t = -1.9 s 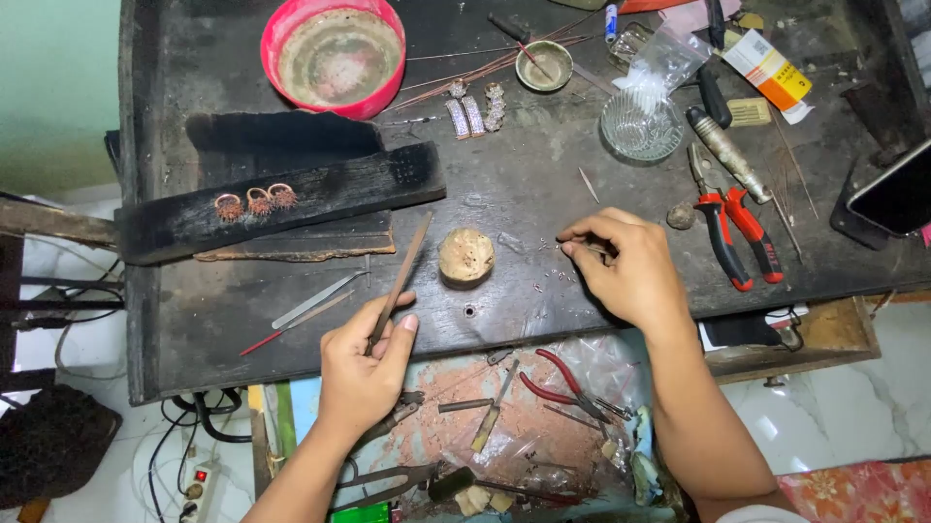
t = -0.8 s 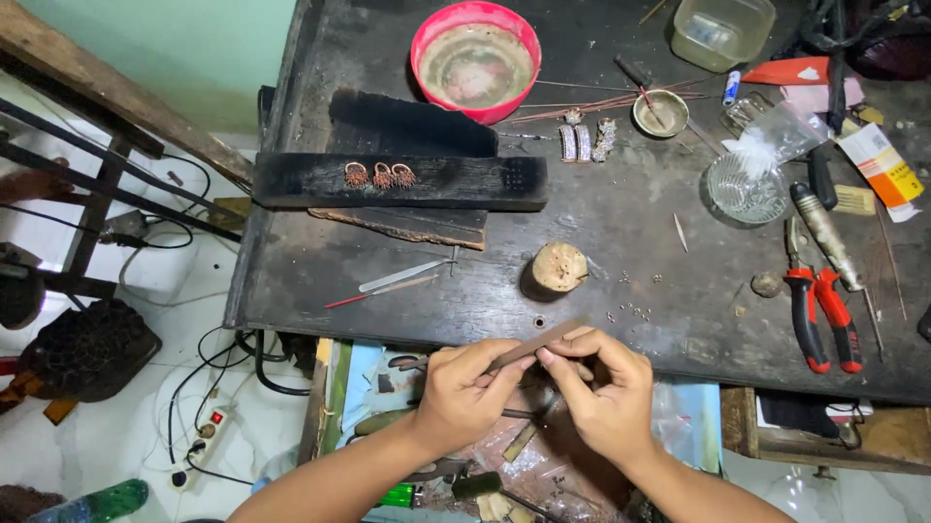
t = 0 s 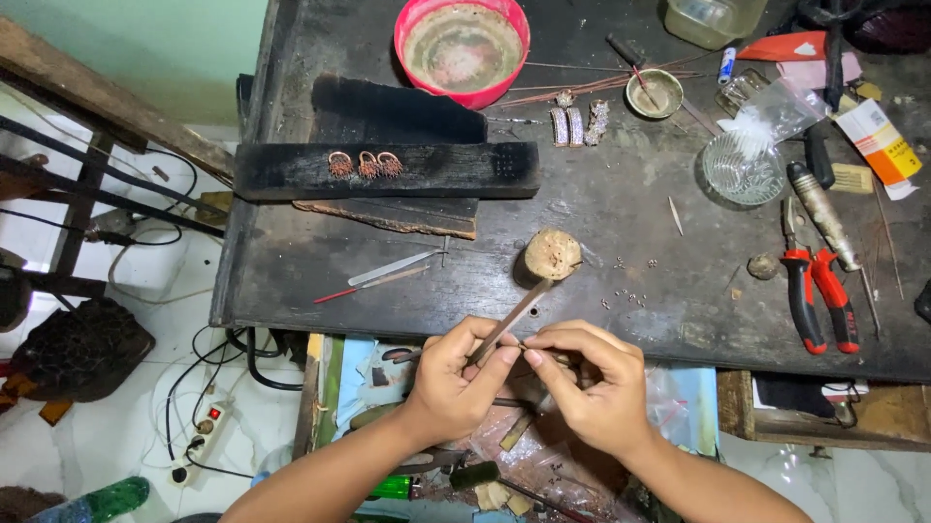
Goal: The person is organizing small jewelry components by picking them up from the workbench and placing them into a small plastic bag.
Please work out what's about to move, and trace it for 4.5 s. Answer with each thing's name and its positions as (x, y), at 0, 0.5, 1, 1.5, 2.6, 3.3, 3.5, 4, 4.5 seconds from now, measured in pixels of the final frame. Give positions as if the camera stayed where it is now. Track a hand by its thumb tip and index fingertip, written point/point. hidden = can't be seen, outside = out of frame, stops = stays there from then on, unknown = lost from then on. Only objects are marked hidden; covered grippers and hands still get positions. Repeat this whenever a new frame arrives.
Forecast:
flat metal hand file: (512, 315) (499, 301) (515, 299) (516, 321) (533, 296) (531, 300) (535, 291) stops
tiny metal jewelry piece: (522, 346) (528, 339) (560, 289) (553, 279) stops
left hand: (513, 351)/(513, 346) (517, 349)/(526, 337) (498, 344)/(513, 300) (495, 367)/(505, 325) (514, 347)/(525, 307) (510, 347)/(520, 307) (517, 335)/(528, 295) (507, 344)/(508, 302) (510, 344)/(519, 305)
right hand: (529, 353)/(529, 346) (536, 340)/(539, 337) (570, 294)/(566, 290) (563, 286)/(561, 279) (568, 286)/(563, 278) (564, 286)/(570, 282) stops

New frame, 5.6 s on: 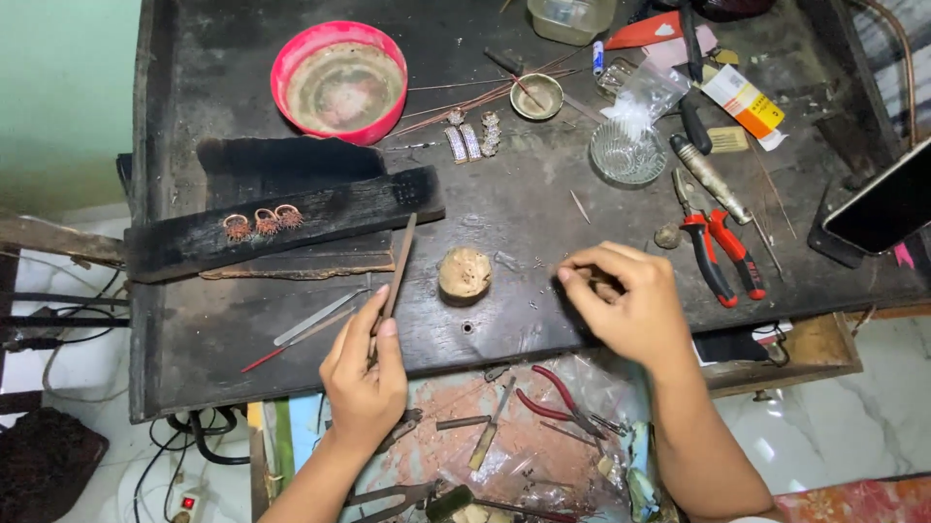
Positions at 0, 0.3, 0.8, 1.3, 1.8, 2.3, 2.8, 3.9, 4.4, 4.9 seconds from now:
flat metal hand file: (397, 279) (399, 282) (401, 280) (402, 280) (400, 280) (402, 280) (402, 292) (426, 338) (433, 331) (435, 318)
tiny metal jewelry piece: (556, 272) (546, 288) hidden hidden hidden hidden hidden hidden hidden hidden
tiny metal jewelry piece: hidden hidden hidden hidden hidden (539, 275) (539, 264) (446, 366) (448, 363) (455, 349)
left hand: (389, 327)/(384, 294) (391, 326)/(390, 294) (392, 325)/(389, 295) (393, 326)/(392, 294) (392, 325)/(389, 294) (391, 318)/(395, 288) (401, 321)/(396, 293) (437, 369)/(440, 368) (436, 369)/(442, 363) (439, 366)/(447, 341)
right hand: (564, 271)/(563, 274) (554, 289)/(549, 289) (569, 261)/(563, 259) (557, 266)/(546, 260) (587, 242)/(576, 236) (549, 280)/(545, 271) (550, 274)/(548, 264) (454, 370)/(450, 361) (453, 365)/(456, 361) (462, 345)/(458, 347)

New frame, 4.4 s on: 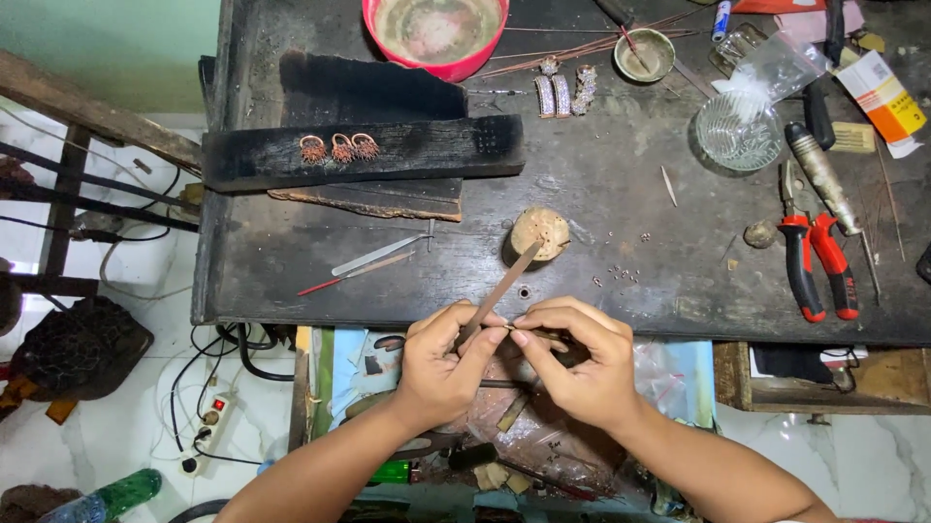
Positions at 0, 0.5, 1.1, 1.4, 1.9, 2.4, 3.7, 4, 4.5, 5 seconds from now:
flat metal hand file: (499, 292) (506, 280) (509, 297) (505, 310) (517, 284) (518, 267) (515, 292) (523, 275) (498, 303) (506, 287)
tiny metal jewelry piece: (511, 327) (521, 314) (539, 263) stops
left hand: (498, 331)/(503, 326) (502, 328)/(514, 305) (488, 358)/(493, 304) (488, 366)/(495, 317) (503, 342)/(509, 296) (511, 312)/(516, 265) (499, 346)/(503, 303) (508, 329)/(515, 286) (482, 357)/(486, 312) (485, 344)/(492, 306)
right hand: (517, 330)/(521, 326) (530, 312)/(526, 314) (550, 268)/(548, 261) (549, 268)/(545, 262) (552, 270)/(547, 261) stops

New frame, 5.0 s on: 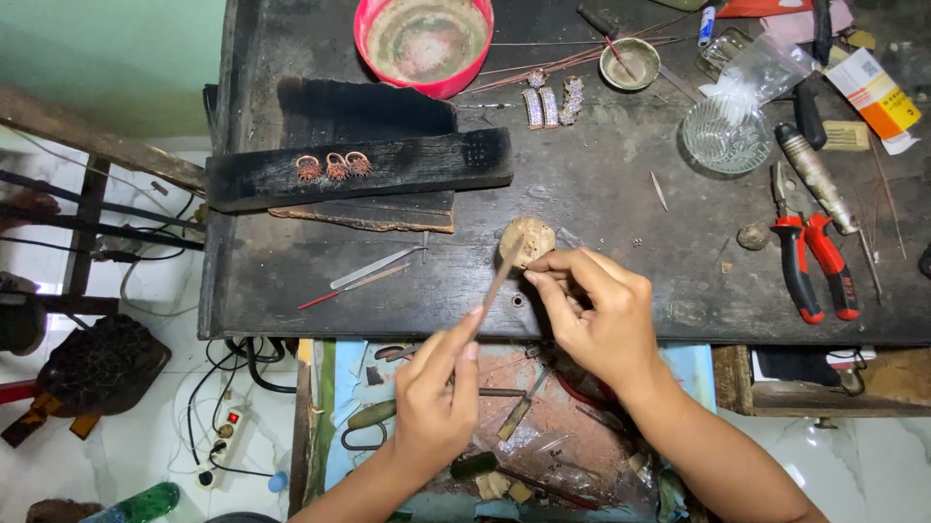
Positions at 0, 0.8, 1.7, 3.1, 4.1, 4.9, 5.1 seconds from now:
flat metal hand file: (493, 293) (462, 272) (453, 252) (456, 257) stops
tiny metal jewelry piece: (525, 270) (537, 267) (615, 255) hidden hidden hidden hidden
left hand: (474, 350)/(479, 312) (455, 304)/(460, 277) (442, 292)/(444, 261) (446, 294)/(449, 262) stops
right hand: (532, 273)/(538, 268) (544, 272)/(550, 264) (629, 262)/(616, 252) (627, 247)/(618, 239) (664, 230)/(660, 204) (653, 240)/(648, 212) (642, 243)/(637, 218)

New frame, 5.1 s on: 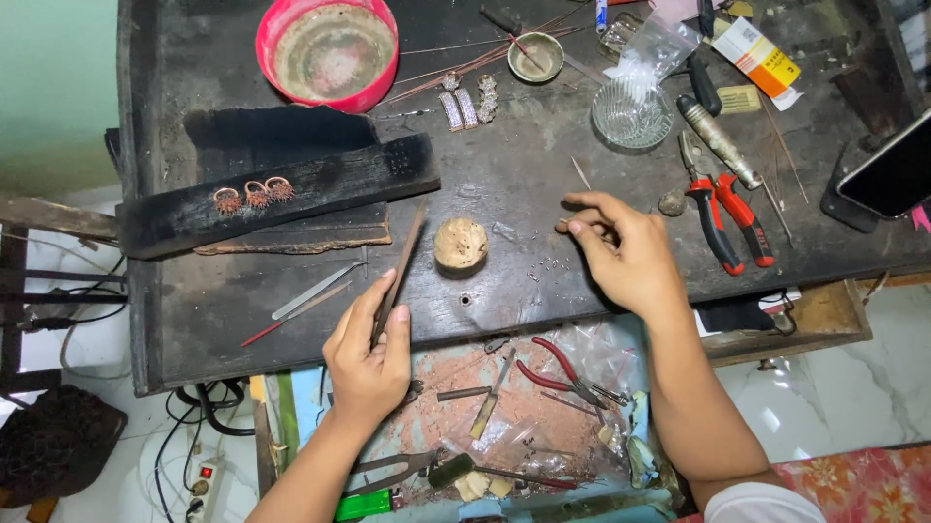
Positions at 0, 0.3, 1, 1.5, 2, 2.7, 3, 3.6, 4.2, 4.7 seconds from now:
flat metal hand file: (400, 270) (407, 276) (454, 301) (449, 300) (450, 300) (437, 293) (428, 294) (420, 291) (422, 279) (441, 317)
tiny metal jewelry piece: hidden hidden hidden (555, 221) (556, 218) (469, 317) (449, 332) (444, 336) (451, 298) (460, 267)
left hand: (396, 305)/(393, 274) (390, 315)/(397, 286) (430, 334)/(437, 313) (427, 333)/(434, 309) (426, 334)/(433, 308) (452, 344)/(458, 331) (443, 344)/(449, 336) (437, 340)/(444, 334) (412, 334)/(435, 306) (425, 368)/(433, 322)
right hand: (576, 225)/(568, 202) (600, 197)/(588, 179) (575, 224)/(559, 214) (568, 225)/(557, 219) (567, 228)/(562, 218) (472, 321)/(481, 322) (449, 342)/(456, 344) (451, 334)/(445, 336) (459, 295)/(454, 291) (468, 270)/(469, 264)

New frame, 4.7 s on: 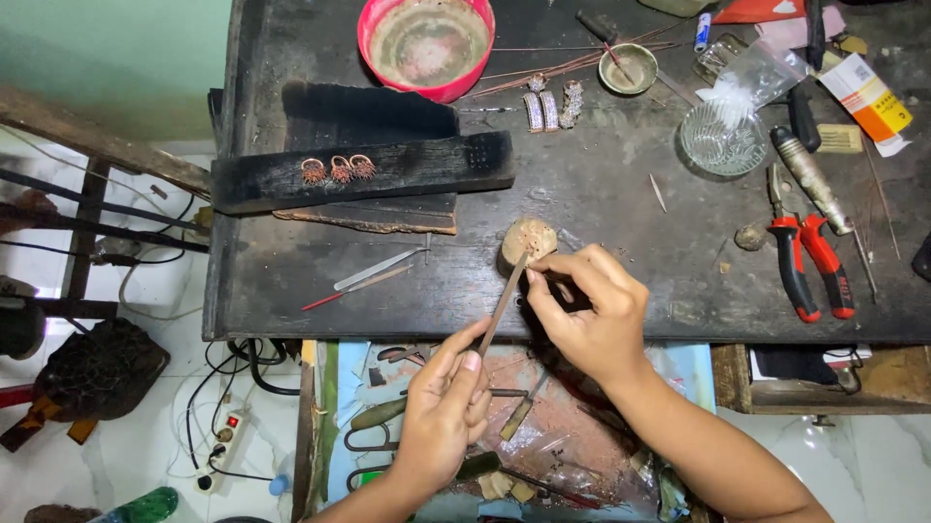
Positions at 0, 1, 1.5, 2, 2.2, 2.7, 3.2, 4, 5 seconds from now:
flat metal hand file: (498, 314) (516, 278) (517, 279) (528, 249) (516, 275) (516, 281) (519, 277) (517, 281) (432, 262)
tiny metal jewelry piece: (528, 267) (530, 266) (530, 266) (530, 265) (529, 265) (533, 267) (536, 269) (536, 268) (631, 257)
left hand: (476, 360)/(487, 317) (506, 319)/(517, 282) (501, 332)/(508, 291) (517, 295)/(524, 258) (503, 312)/(513, 277) (502, 329)/(509, 293) (504, 325)/(509, 288) (504, 325)/(508, 286) (421, 310)/(415, 278)
right hand: (535, 272)/(538, 266) (541, 269)/(539, 267) (542, 268)/(539, 264) (541, 268)/(540, 265) (540, 268)/(539, 263) (543, 271)/(545, 266) (549, 272)/(544, 272) (546, 271)/(546, 271) (635, 262)/(637, 262)

